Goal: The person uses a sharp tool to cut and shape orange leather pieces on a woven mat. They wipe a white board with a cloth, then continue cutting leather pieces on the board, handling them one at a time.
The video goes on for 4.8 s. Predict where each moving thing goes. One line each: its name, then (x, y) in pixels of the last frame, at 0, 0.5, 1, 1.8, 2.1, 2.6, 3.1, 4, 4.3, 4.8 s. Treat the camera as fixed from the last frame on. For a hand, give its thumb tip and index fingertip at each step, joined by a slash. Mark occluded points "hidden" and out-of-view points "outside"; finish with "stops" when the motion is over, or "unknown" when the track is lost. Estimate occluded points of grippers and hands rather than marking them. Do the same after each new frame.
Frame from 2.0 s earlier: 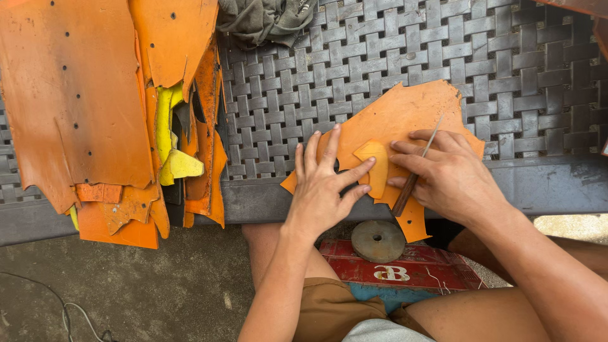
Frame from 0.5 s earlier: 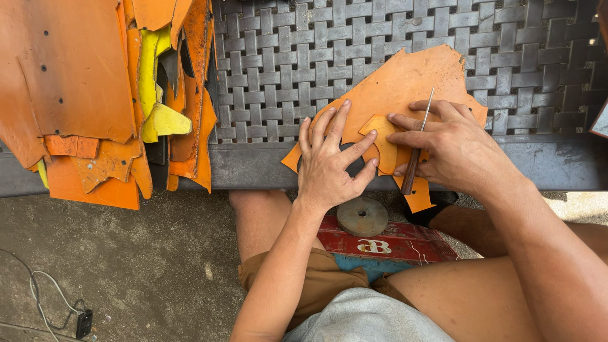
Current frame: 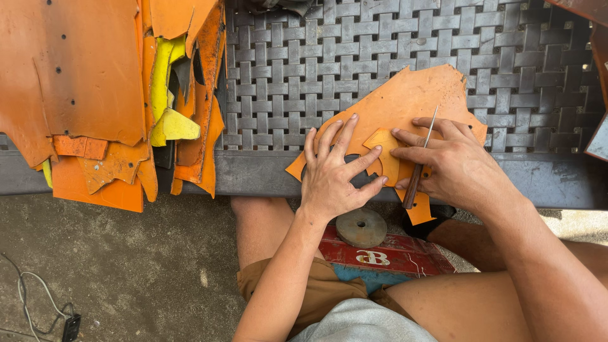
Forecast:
small curved orange template: (387, 154) (386, 153) (385, 156) (381, 155) (380, 156) (380, 155) (381, 156) (378, 159) (377, 159) (373, 161)
awl with brown wooden handle: (419, 166) (417, 168) (416, 168) (411, 172) (410, 172) (409, 172) (408, 171) (410, 169) (410, 169) (409, 174)
left hand: (384, 184)/(380, 155) (383, 182)/(379, 153) (369, 179)/(379, 155) (365, 177)/(374, 159) (365, 179)/(373, 162) (364, 178)/(373, 163) (347, 165)/(361, 150) (353, 165)/(360, 158) (351, 165)/(359, 158) (385, 183)/(363, 153)
right hand: (399, 193)/(394, 153) (402, 193)/(394, 153) (407, 194)/(394, 154) (406, 198)/(389, 154) (406, 198)/(386, 156) (405, 202)/(382, 155) (404, 203)/(385, 157) (403, 191)/(382, 161) stops

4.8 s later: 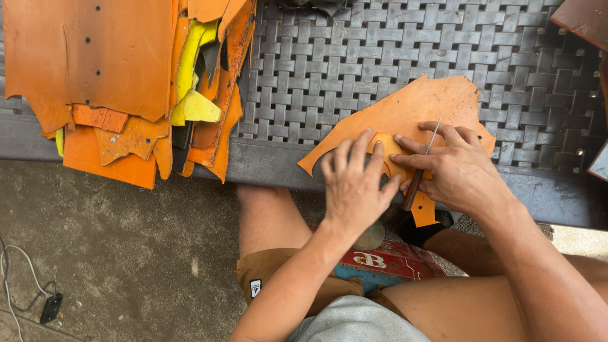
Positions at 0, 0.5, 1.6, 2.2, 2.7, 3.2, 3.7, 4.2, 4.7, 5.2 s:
awl with brown wooden handle: (420, 173) (493, 81) (433, 83) (443, 110) (459, 223) (427, 242) (446, 231) (437, 141) (375, 138) (369, 176)
left hand: (396, 180)/(377, 148) (394, 182)/(384, 161) (391, 185)/(385, 158) (387, 184)/(383, 155) (392, 177)/(389, 154) (404, 156)/(402, 160) (408, 162)/(409, 163) (440, 181)/(429, 179) (433, 185)/(425, 179) (426, 183)/(420, 176)
right hand: (406, 187)/(394, 158) (475, 69)/(436, 99) (399, 87)/(400, 108) (405, 106)/(407, 126) (434, 195)/(428, 209) (409, 212)/(408, 204) (427, 203)/(423, 202) (389, 145)/(397, 150) (353, 162)/(373, 167) (334, 180)/(356, 165)

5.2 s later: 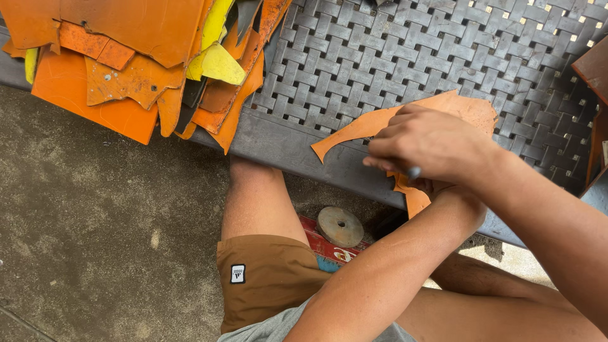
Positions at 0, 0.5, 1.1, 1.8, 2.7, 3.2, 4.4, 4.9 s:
small curved orange template: (407, 151) (407, 151) (407, 151) (397, 134) (403, 149) (414, 149) (451, 175) (420, 160)
jagged orange leather sheet: (427, 133) (427, 133) (427, 133) (435, 135) (435, 130) (433, 127) (449, 125) (447, 129)
awl with brown wooden handle: (407, 169) (424, 104) (436, 85) (509, 167) (505, 162) (501, 160) (504, 155) (509, 157)
left hand: (432, 189)/(426, 182) (424, 185)/(420, 178) (414, 174)/(406, 168) (405, 167)/(387, 133) (391, 125)/(406, 124) (414, 127)/(427, 132) (452, 211)/(460, 206) (412, 150)/(420, 142)
right hand: (370, 168)/(392, 157) (395, 109)/(399, 128) (412, 97)/(425, 103) (476, 174)/(505, 156) (477, 170)/(501, 154) (475, 167)/(498, 153) (481, 166)/(502, 150) (481, 166)/(504, 151)

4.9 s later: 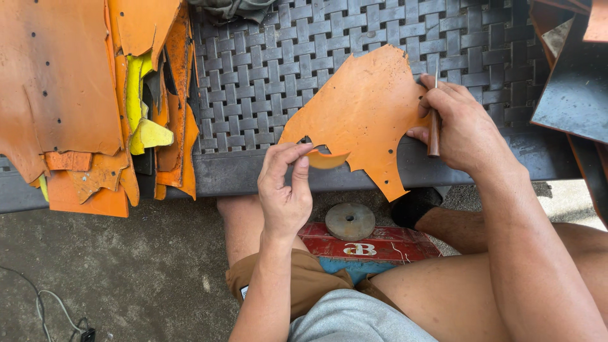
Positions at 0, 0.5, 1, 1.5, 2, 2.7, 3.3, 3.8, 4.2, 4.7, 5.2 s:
small curved orange template: (327, 161) (264, 206) (173, 226) (43, 255) (219, 186) (510, 43) (189, 288) (248, 237) (248, 199) (222, 134) (222, 134)
jagged orange leather sheet: (369, 112) (373, 115) (358, 117) (11, 71) (59, 83) stops
awl with brown wooden handle: (435, 116) (452, 120) (451, 115) (474, 107) (564, 112) outside hidden hidden hidden hidden (538, 141)
dirty white rectangular board: hidden hidden hidden hidden outside outside (314, 151) (384, 104) (378, 104) (364, 92) (364, 92)
crumpled gray-green cloth: (233, 7) (233, 7) (233, 7) (233, 7) (233, 7) (233, 7) (233, 7) (233, 7) (233, 7) (233, 7) outside
left hand: (306, 158)/(308, 149) (267, 155)/(254, 143) (284, 170)/(270, 166) outside (220, 128)/(201, 117) outside (167, 240)/(181, 252) (255, 179)/(251, 200) (262, 155)/(243, 164) (241, 77)/(210, 53) outside
right hand: (412, 135)/(427, 112) (424, 139)/(444, 107) (423, 131)/(438, 88) (437, 118)/(463, 73) (504, 114)/(548, 102) outside outside outside (543, 140)/(563, 150) (484, 149)/(519, 155) (478, 135)/(519, 138)

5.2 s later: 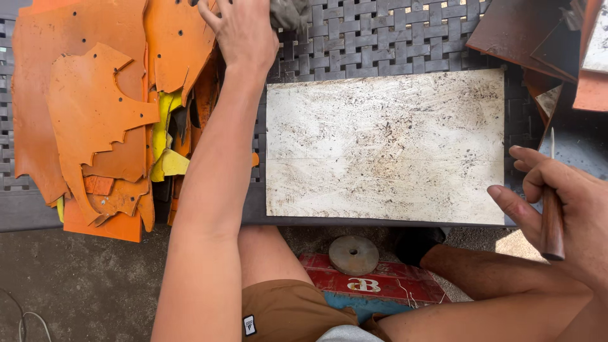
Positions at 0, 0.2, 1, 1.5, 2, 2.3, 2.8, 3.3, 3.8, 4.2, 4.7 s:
awl with brown wooden handle: (552, 204) (549, 211) (518, 208) (484, 223) (485, 218) (486, 223) (489, 225) (482, 218) stops
dirty white rectangular board: (385, 148) (385, 148) (385, 148) (384, 127) (383, 140) (384, 149) (379, 152) (379, 119) (382, 113) (382, 114) (376, 109)
crumpled gray-green cloth: (283, 10) (273, 24) (434, 199) (368, 94) (261, 14) (330, 162) (332, 171) (314, 74) (384, 155) (300, 18) (334, 126)
left hand: (257, 21)/outside (258, 40)/outside (425, 229)/(440, 196) (367, 118)/(359, 94) (270, 29)/outside (331, 216)/(335, 195) (367, 209)/(347, 158) (316, 106)/(318, 72) (392, 188)/(404, 149) (304, 34)/(295, 0) (330, 157)/(327, 124)
right hand: (493, 190)/(533, 199) (498, 196)/(535, 201) (484, 217)/(505, 184) (457, 208)/(492, 187) (458, 205)/(484, 216) (459, 209)/(485, 223) (459, 214)/(490, 218) (459, 208)/(490, 202) (458, 205)/(485, 210) (455, 205)/(481, 216) (459, 208)/(492, 195)

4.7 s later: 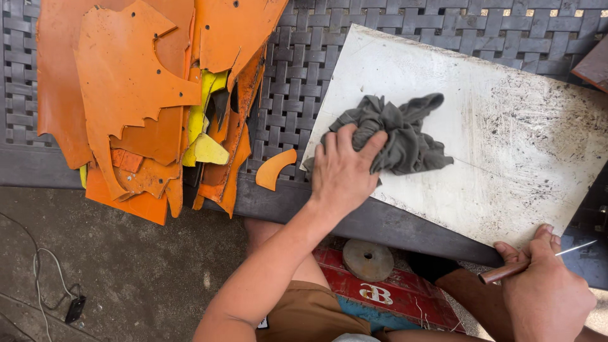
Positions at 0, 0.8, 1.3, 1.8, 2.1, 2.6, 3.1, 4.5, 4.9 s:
awl with brown wooden handle: (524, 266) (524, 270) (527, 269) (526, 266) (559, 280) (547, 285) (547, 261) (491, 328) (487, 332)
dirty white rectangular board: (454, 138) (455, 145) (452, 143) (461, 158) (440, 204) (453, 240) (424, 216) (428, 188) (422, 196)
crumpled gray-green cloth: (388, 138) (363, 94) (456, 125) (365, 18) (310, 110) (324, 183) (329, 179) (366, 111) (376, 203)
left hand: (373, 168)/(380, 134) (352, 117)/(346, 77) (440, 155)/(458, 120) (369, 55)/(353, 25) (328, 136)/(314, 114) (326, 195)/(310, 171) (322, 206)/(304, 168) (385, 177)/(378, 146) (346, 230)/(327, 238)
right hand: (501, 247)/(542, 241) (498, 249)/(539, 238) (503, 246)/(540, 238) (505, 252)/(541, 238) (525, 267)/(578, 262) (512, 264)/(548, 273) (501, 244)/(530, 267) (465, 291)/(480, 314) (463, 294)/(479, 319)

